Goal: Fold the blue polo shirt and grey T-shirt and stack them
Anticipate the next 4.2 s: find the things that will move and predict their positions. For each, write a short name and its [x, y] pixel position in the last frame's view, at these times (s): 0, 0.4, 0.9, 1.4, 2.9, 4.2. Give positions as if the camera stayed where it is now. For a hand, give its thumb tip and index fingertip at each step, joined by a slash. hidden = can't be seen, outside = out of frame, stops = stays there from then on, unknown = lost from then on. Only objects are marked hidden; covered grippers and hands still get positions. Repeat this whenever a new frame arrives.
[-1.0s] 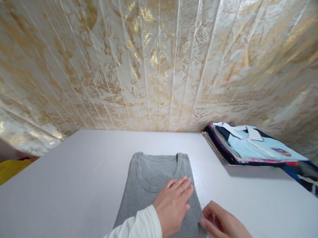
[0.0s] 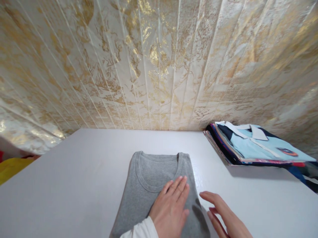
grey T-shirt: [160, 200] [160, 200] [160, 200] [160, 200] [160, 200] [161, 193]
left hand: [187, 210]/[189, 186] [147, 210]/[148, 185] [143, 219]/[154, 203] [160, 206]/[162, 184] [172, 186]/[176, 174] unknown
right hand: [205, 212]/[196, 192] [175, 209]/[176, 183] [166, 220]/[158, 202] [178, 191]/[179, 170] [179, 160]/[179, 146] [192, 193]/[191, 178]

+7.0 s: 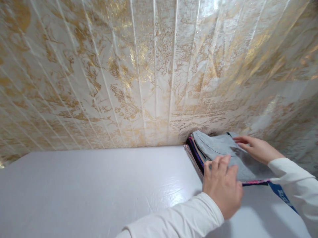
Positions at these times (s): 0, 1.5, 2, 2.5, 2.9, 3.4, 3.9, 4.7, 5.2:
left hand: [237, 181]/[235, 164] [226, 161]/[215, 149] [221, 184]/[229, 168] [226, 181]/[233, 168] [220, 180]/[230, 172] [220, 180]/[229, 171] [233, 211]/[213, 171] [206, 191]/[208, 180] [225, 169]/[213, 151]
right hand: [231, 143]/[225, 141] [232, 150]/[235, 149] [227, 160]/[223, 151] [279, 184]/[273, 178] [258, 169]/[256, 163] unknown

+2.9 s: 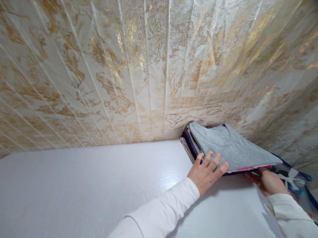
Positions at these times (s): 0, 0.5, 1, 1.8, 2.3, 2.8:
left hand: [216, 172]/[225, 163] [216, 171]/[224, 163] [227, 200]/[209, 163] [202, 183]/[204, 172] [222, 161]/[210, 144] [235, 170]/[214, 150]

